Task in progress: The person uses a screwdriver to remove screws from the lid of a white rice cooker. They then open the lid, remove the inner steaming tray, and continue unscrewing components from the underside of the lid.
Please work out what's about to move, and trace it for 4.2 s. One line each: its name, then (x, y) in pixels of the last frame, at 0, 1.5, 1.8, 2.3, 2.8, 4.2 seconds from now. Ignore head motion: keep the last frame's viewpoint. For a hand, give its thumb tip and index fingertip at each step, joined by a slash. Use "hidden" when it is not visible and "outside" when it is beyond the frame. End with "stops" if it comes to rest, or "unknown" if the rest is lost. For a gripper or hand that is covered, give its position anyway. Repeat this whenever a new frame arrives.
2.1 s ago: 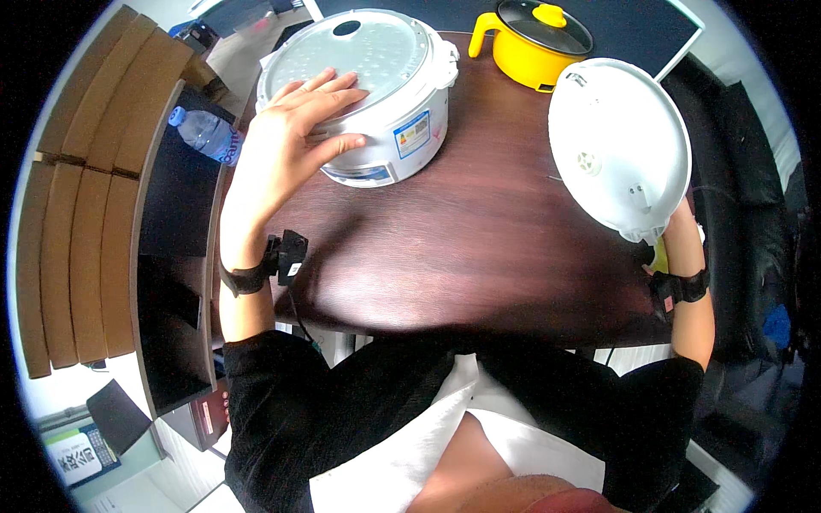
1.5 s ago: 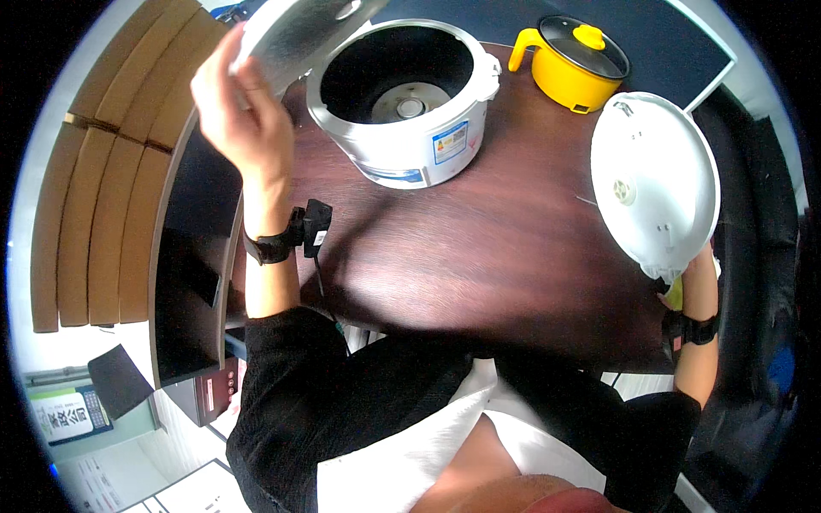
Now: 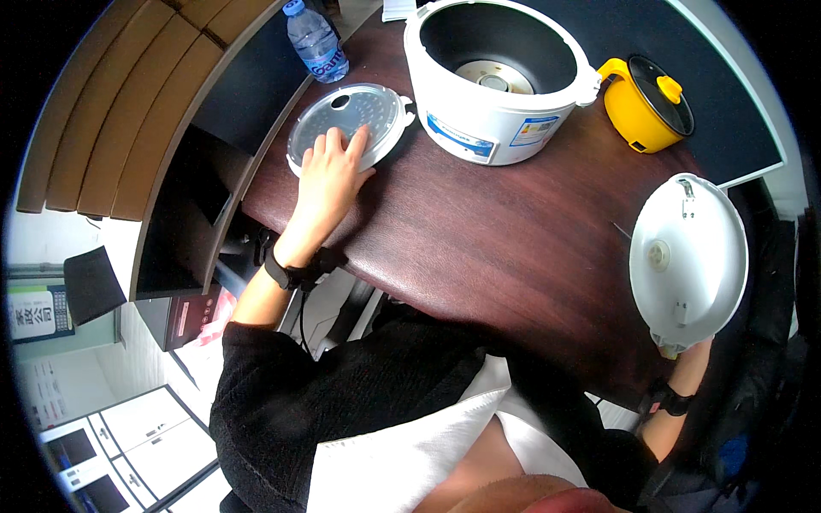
white plastic rice cooker lid: (688, 263) (588, 207) (595, 195) (585, 150) (578, 193) (593, 168)
gray and white handled screwdriver: (622, 231) (649, 257) (650, 261) (657, 259) (617, 256) (633, 243)
left hand: (363, 172)/(366, 128) (552, 188)/(555, 180) (560, 190)/(564, 172) (549, 152)/(553, 134) (544, 169)/(544, 153) (562, 157)/(563, 129)
right hand: (692, 313)/(677, 314) (657, 266)/(670, 255) (652, 272)/(661, 261) (663, 267)/(649, 270) (629, 244)/(612, 263) (653, 236)/(623, 259)

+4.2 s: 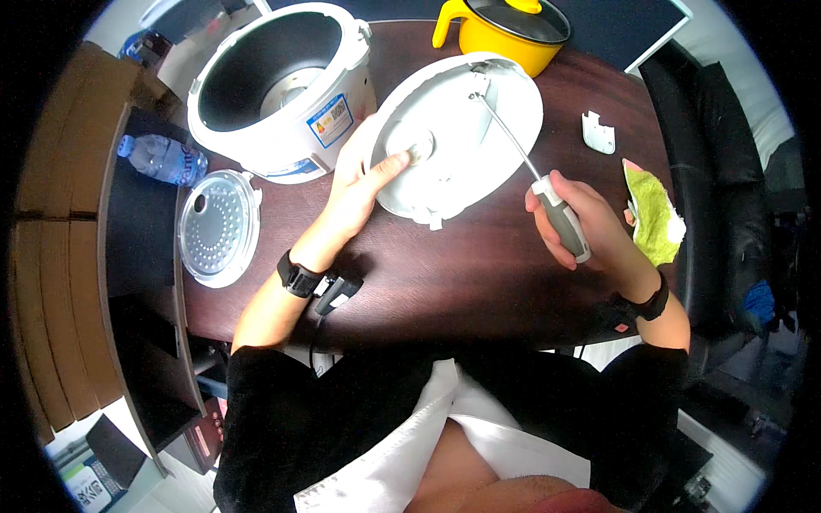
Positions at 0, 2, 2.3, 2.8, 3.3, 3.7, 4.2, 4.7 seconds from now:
white plastic rice cooker lid: (452, 137) (444, 124) (463, 124) (479, 111) (481, 120) (486, 124) stops
gray and white handled screwdriver: (540, 183) (766, 390) (636, 285) (541, 176) (541, 178) (546, 184) (563, 177) (572, 170)
left hand: (407, 150)/(402, 115) (431, 84)/(428, 62) (438, 75)/(442, 65) (436, 69)/(441, 57) (449, 86)/(451, 70) (472, 123)/(464, 77) (467, 128)/(466, 83) (461, 95)/(456, 65)

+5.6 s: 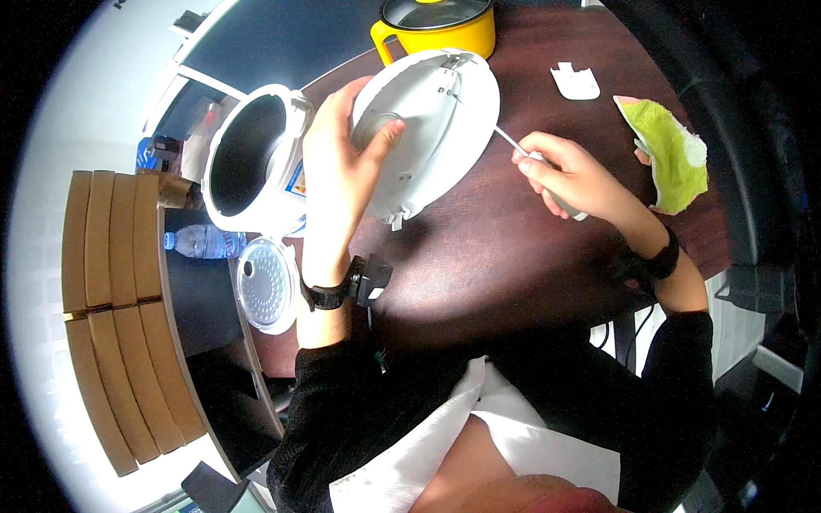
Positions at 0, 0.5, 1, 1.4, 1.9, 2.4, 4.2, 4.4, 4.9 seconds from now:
gray and white handled screwdriver: (527, 155) (519, 158) (514, 163) (518, 151) (507, 159) (507, 148) (501, 161) stops
left hand: (401, 126)/(371, 84) (403, 130)/(381, 81) (404, 119)/(386, 76) (403, 114)/(385, 76) (392, 100)/(375, 88) (394, 112)/(389, 81) (383, 120)/(385, 77) stops
right hand: (522, 163)/(517, 167) (516, 166)/(510, 174) (511, 170)/(504, 179) (505, 153)/(502, 143) (510, 142)/(495, 168) (500, 142)/(519, 174) (488, 141)/(501, 180) (488, 139)/(504, 175) (493, 136)/(511, 174)

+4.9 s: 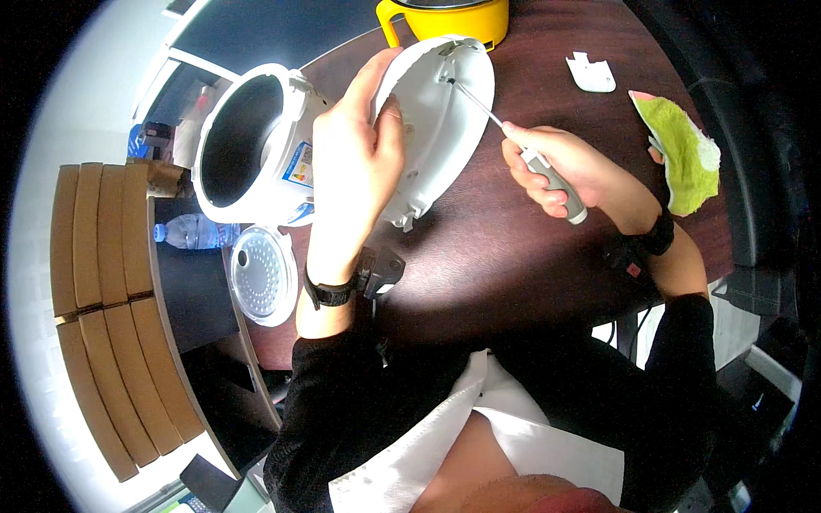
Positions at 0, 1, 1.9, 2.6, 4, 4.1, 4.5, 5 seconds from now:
gray and white handled screwdriver: (522, 149) (521, 148) (518, 150) (522, 131) (513, 152) (514, 129) (522, 151) (520, 149)

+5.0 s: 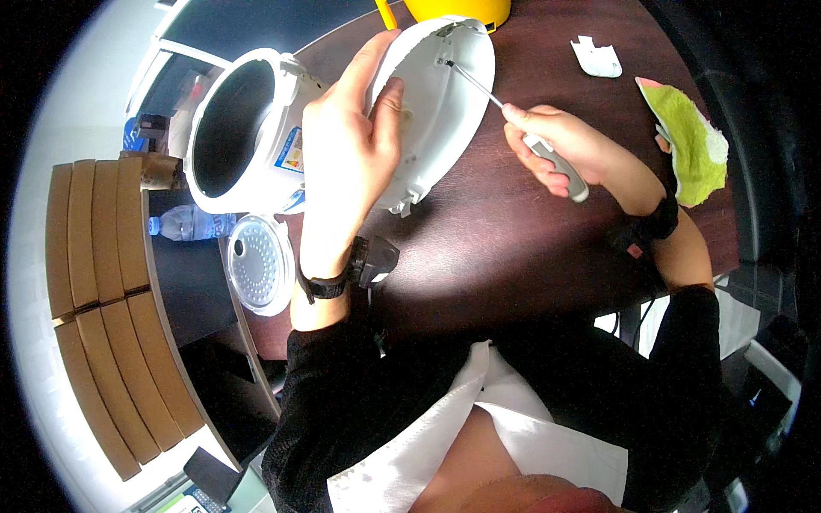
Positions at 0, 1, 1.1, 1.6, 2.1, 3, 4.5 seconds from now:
gray and white handled screwdriver: (525, 132) (526, 132) (528, 106) (524, 137) (530, 95) (523, 135) (554, 68)
left hand: (395, 83)/(394, 37) (387, 71)/(385, 32) (390, 71)/(388, 32) (378, 71)/(379, 33) (398, 77)/(398, 32) (381, 73)/(381, 32) (370, 76)/(385, 31)
right hand: (508, 105)/(530, 152) (509, 103)/(527, 145) (513, 98)/(534, 126) (509, 106)/(519, 153) (519, 95)/(546, 109) (505, 104)/(519, 152) (510, 71)/(521, 61)

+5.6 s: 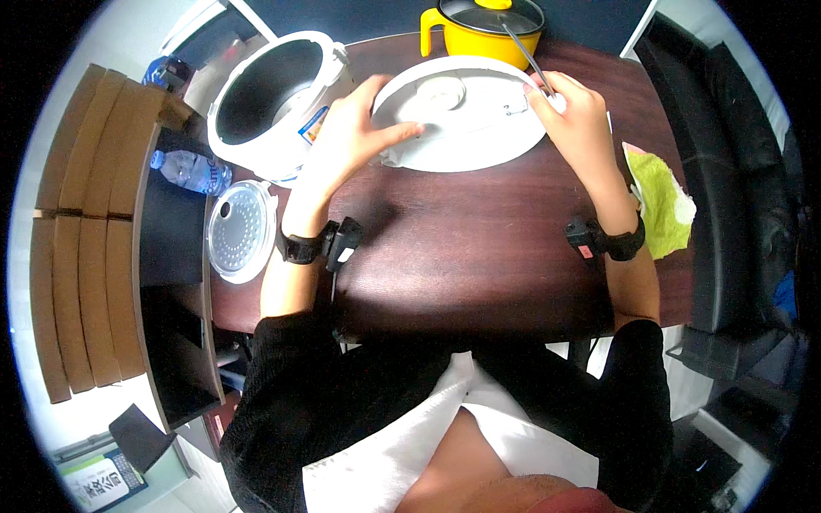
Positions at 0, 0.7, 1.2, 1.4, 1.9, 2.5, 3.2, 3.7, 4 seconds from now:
white plastic rice cooker lid: (459, 114) (443, 94) (440, 86) (444, 95) (445, 102) (446, 103) (443, 104) (449, 105) (452, 107)
gray and white handled screwdriver: (549, 92) (553, 115) (544, 180) (516, 198) (503, 206) stops
left hand: (417, 121)/(397, 85) (379, 108)/(361, 80) (376, 70)/(378, 54) (387, 73)/(391, 60) (391, 79)/(396, 68) (394, 83)/(399, 74) (400, 117)/(398, 68) (401, 90)/(406, 84) (411, 100)/(415, 83)
right hand: (528, 89)/(536, 82) (532, 101)/(526, 113) (540, 181)/(525, 160) (520, 194)/(499, 181) (504, 200)/(484, 190) (504, 199)/(487, 188) (507, 201)/(490, 196) (508, 199)/(491, 196) (504, 203)/(485, 202)

